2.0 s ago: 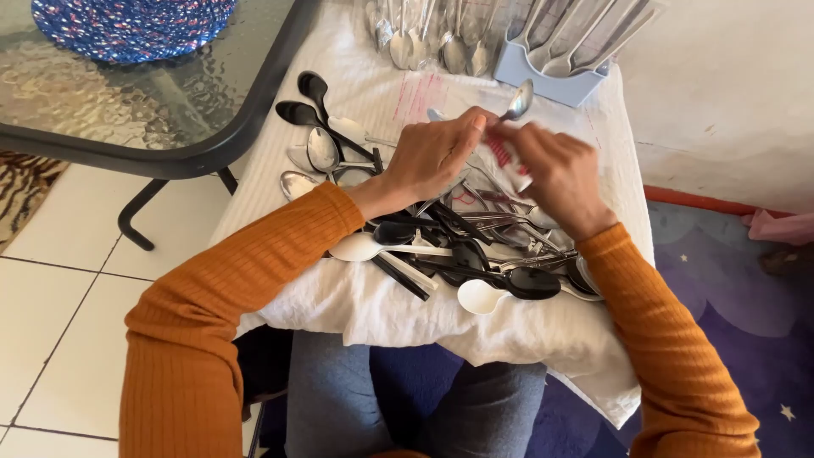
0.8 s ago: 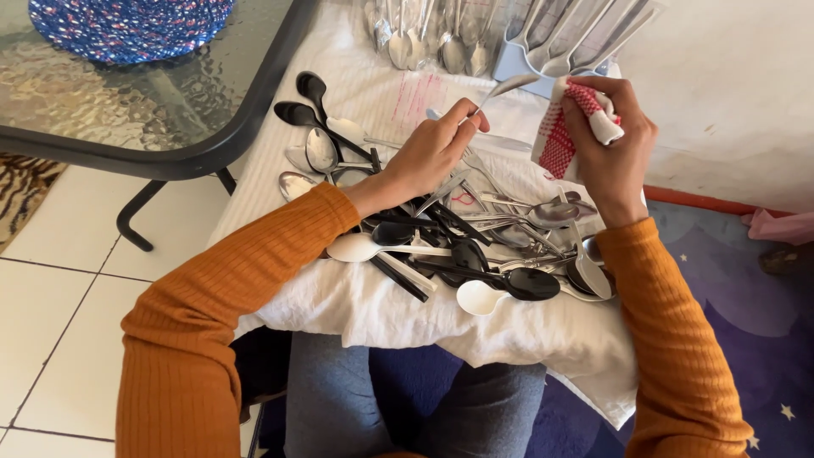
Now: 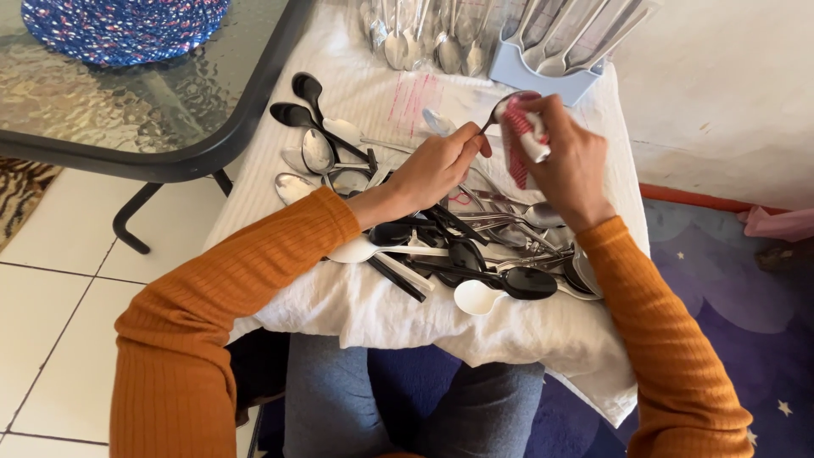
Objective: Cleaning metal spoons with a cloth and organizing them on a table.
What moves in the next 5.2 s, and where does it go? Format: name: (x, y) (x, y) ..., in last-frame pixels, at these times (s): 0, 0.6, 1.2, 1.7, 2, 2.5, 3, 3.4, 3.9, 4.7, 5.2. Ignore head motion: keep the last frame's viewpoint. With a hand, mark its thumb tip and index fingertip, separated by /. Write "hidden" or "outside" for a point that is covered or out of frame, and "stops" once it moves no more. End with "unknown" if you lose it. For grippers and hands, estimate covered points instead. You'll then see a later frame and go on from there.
red and white checked cloth: (523, 137) (543, 127) (514, 141) (486, 161) (469, 181) (510, 144) (547, 128) (548, 127) (545, 124) (539, 122) (530, 125)
large metal spoon: (485, 127) (485, 124) (488, 115) (471, 111) (471, 111) (478, 114) (474, 91) (483, 119) stops
left hand: (478, 145)/(481, 158) (481, 135)/(488, 153) (481, 126)/(499, 109) (457, 96)/(491, 82) (456, 99)/(490, 89) (485, 107)/(502, 91) (469, 105)/(482, 83) (482, 129)/(496, 110) (479, 127)/(494, 112) stops
right hand: (502, 132)/(518, 107) (535, 103)/(555, 98) (499, 133)/(508, 112) (470, 150)/(470, 140) (464, 173)/(453, 162) (493, 136)/(500, 113) (537, 112)/(548, 94) (540, 112)/(550, 83) (545, 114)/(539, 90) (543, 106)/(538, 84) (521, 109)/(526, 90)

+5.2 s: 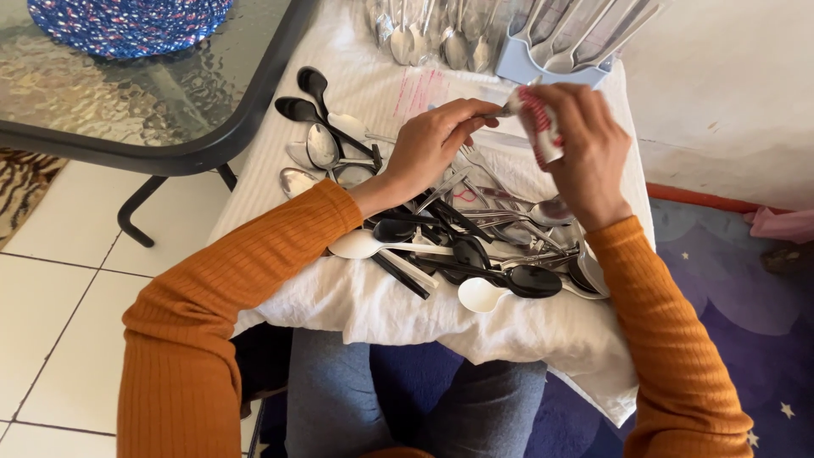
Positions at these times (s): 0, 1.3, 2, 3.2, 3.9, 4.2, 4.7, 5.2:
red and white checked cloth: (538, 123) (490, 164) (535, 132) (535, 137) (551, 129) (512, 218) (506, 212) (506, 212)
large metal spoon: (488, 116) (480, 106) (496, 122) (489, 123) (490, 107) (463, 87) (491, 93) (525, 93)
clear plastic zip bag: (473, 93) (473, 93) (473, 93) (473, 93) (473, 93) (473, 93) (473, 93) (490, 112)
left hand: (482, 124)/(500, 108) (473, 100)/(495, 78) (493, 130)/(511, 99) (493, 133)/(503, 122) (488, 121)/(495, 110) (465, 84)/(470, 67) (485, 98)/(498, 77) (443, 99)/(424, 79)
right hand: (529, 107)/(534, 88) (481, 156)/(473, 140) (524, 117)/(524, 97) (524, 122)/(540, 102) (554, 94)/(571, 84) (497, 182)/(483, 188) (502, 146)/(495, 150) (540, 120)/(543, 127)

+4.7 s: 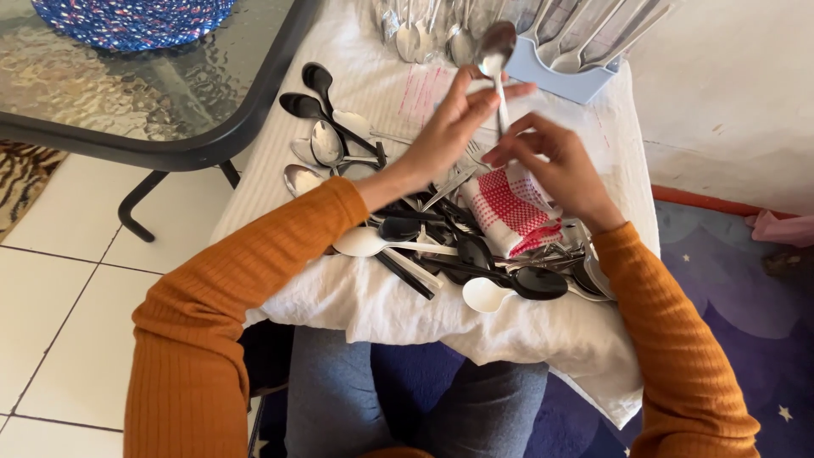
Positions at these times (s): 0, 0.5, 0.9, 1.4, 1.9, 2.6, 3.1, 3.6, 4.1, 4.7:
large metal spoon: (500, 92) (533, 92) (556, 77) (583, 75) (597, 56) (517, 74) (578, 59) (591, 71) (607, 81) (621, 80)
clear plastic zip bag: (515, 112) (497, 110) (495, 115) (507, 112) (500, 119) (503, 131) (503, 98) (481, 111) (492, 114) (494, 117)
metal spoon with pointed handle: (488, 131) (484, 128) (468, 121) (477, 103) (451, 121) (445, 137) (432, 131) (417, 146) (428, 150) hidden
left hand: (494, 96)/(507, 75) (449, 97)/(431, 76) (426, 86)/(425, 56) (433, 50)/(441, 31) (412, 83)/(421, 60) (525, 174)/(523, 159) (496, 79)/(497, 75) (497, 77)/(495, 66) (509, 92)/(513, 85) (511, 92)/(512, 80)
right hand: (509, 145)/(502, 149) (547, 120)/(550, 127) (571, 105)/(570, 110) (595, 102)/(595, 110) (604, 82)/(602, 97) (552, 104)/(550, 111) (610, 77)/(605, 85) (654, 66)/(626, 72) (705, 63)/(668, 73) (739, 67)/(699, 72)

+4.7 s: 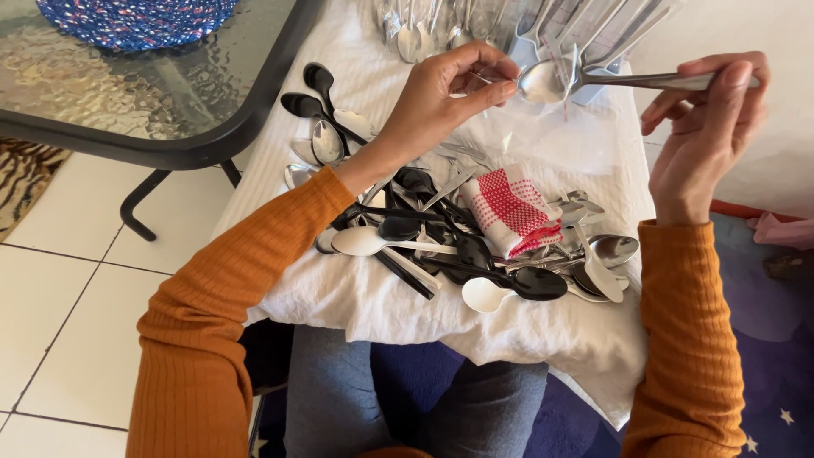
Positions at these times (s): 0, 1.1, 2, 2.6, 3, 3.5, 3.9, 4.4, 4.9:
large metal spoon: (623, 81) (556, 104) (566, 91) (536, 102) (527, 94) (515, 113) (514, 108) (518, 121) (531, 122)
clear plastic zip bag: (496, 117) (514, 120) (515, 117) (510, 116) (514, 108) (508, 131) (509, 125) (508, 98) (509, 105)
metal spoon with pointed handle: hidden hidden (478, 132) (464, 134) (456, 129) (456, 147) (458, 137) (480, 91) (479, 121)
left hand: (513, 92)/(514, 80) (527, 106)/(536, 86) (491, 139)/(501, 94) (489, 112)/(498, 97) (483, 101)/(487, 88) (496, 123)/(499, 113) (489, 117)/(497, 107) (505, 67)/(503, 58) (503, 69)/(509, 53)
right hand: (742, 69)/(702, 73) (607, 106)/(592, 103) (622, 81)/(619, 82) (586, 92)/(605, 102) (591, 98)/(596, 96) (548, 114)/(558, 111) (547, 116)/(549, 110) (498, 147)/(512, 113) (519, 127)/(520, 120)

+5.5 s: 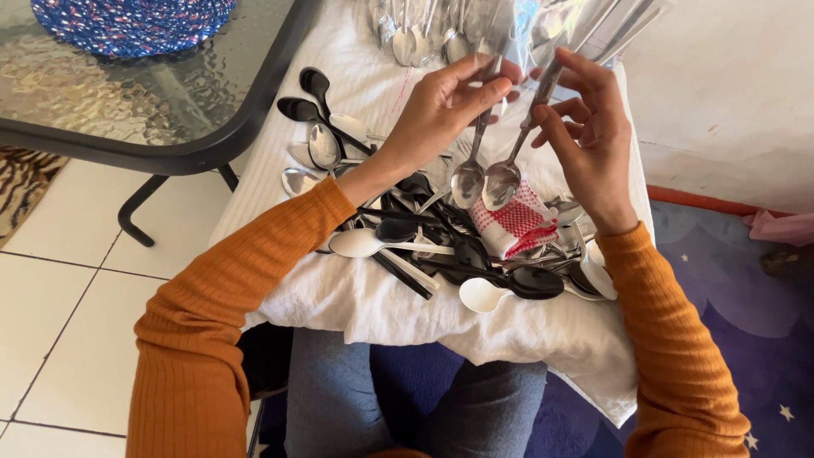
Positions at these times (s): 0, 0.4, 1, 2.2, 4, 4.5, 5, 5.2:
large metal spoon: (525, 130) (534, 134) (543, 145) (533, 140) hidden hidden hidden hidden
clear plastic zip bag: (509, 112) hidden hidden (514, 129) hidden hidden (502, 35) (502, 35)
left hand: (503, 95)/(517, 76) (497, 60)/(516, 46) (503, 61)/(516, 58) (498, 76)/(499, 56) unknown
right hand: (538, 110)/(562, 57) (575, 100)/(579, 45) (597, 76)/(594, 63) (588, 72)/(589, 80) (574, 98)/(545, 108) (567, 101)/(541, 111) (560, 106)/(537, 116) (557, 107)/(533, 118)

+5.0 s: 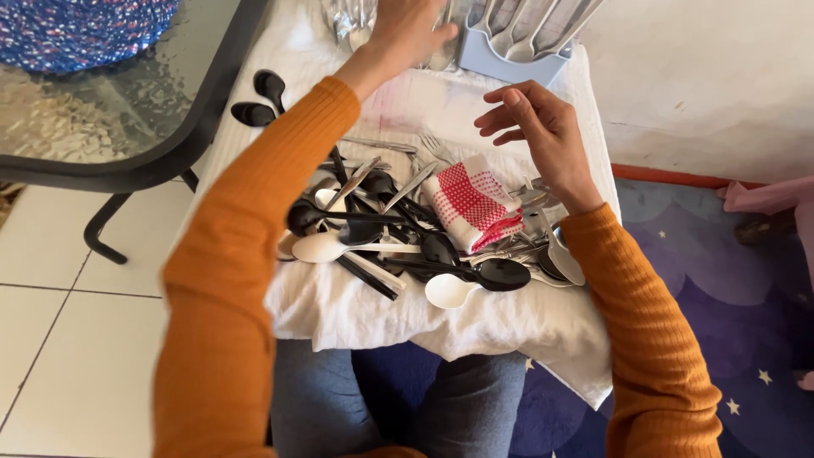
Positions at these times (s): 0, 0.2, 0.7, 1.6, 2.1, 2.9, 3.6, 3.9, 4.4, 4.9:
red and white checked cloth: (473, 204) (473, 204) (473, 204) (473, 204) (473, 204) (469, 203) (501, 121) (507, 118) (494, 119) (512, 112)
slim-handled metal spoon: (362, 141) (362, 141) (333, 141) hidden (434, 113) (382, 92) (438, 105) (426, 114) stops
left hand: (456, 31)/outside (451, 69)/(452, 66) (376, 127)/(384, 137) (427, 85)/(421, 63) (417, 122)/(428, 106) (414, 112)/(431, 109) (426, 141)/(444, 115) (435, 151)/(460, 115) stops
right hand: (509, 93)/(489, 104) (505, 94)/(486, 106) (501, 98)/(481, 110) (462, 141)/(468, 99) (514, 100)/(513, 102) (454, 182)/(488, 179) (481, 116)/(502, 88) (485, 113)/(509, 88) (470, 115)/(492, 95) (491, 103)/(514, 78)

